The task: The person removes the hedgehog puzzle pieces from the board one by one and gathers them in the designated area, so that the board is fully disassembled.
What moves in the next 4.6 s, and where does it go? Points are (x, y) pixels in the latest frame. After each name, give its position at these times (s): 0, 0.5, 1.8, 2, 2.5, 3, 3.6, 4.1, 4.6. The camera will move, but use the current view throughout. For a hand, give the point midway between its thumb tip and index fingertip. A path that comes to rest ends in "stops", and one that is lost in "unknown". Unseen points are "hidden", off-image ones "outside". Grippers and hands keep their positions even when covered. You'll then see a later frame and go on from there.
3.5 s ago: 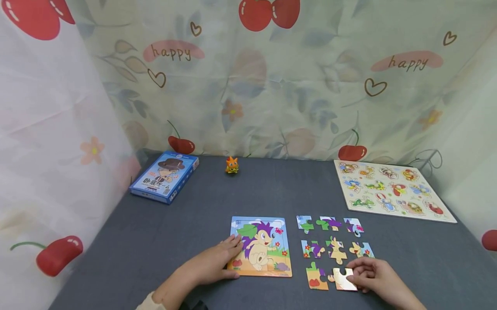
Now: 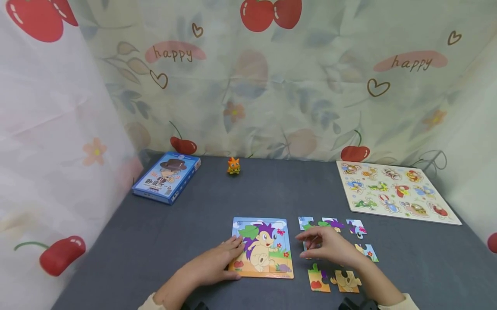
green and orange corner puzzle piece: (281, 266) (281, 266) (280, 261) (286, 254) (310, 253) (336, 259) (368, 268) (381, 282) (380, 281)
right hand: (297, 244) (280, 247) (281, 246) (286, 241) (307, 239) (334, 244) (364, 253) (375, 266) (375, 268)

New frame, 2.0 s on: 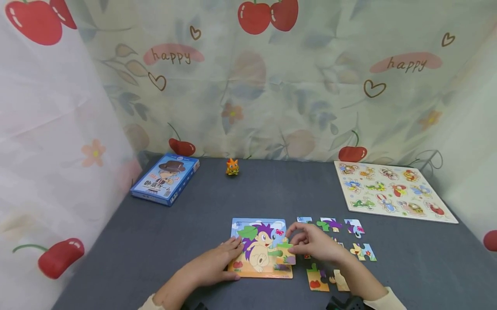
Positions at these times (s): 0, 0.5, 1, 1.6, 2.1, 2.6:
green and orange corner puzzle piece: (285, 254) (309, 253) (334, 258) (366, 268) (380, 281) (378, 280)
right hand: (285, 241) (306, 238) (332, 243) (362, 252) (373, 265) (373, 267)

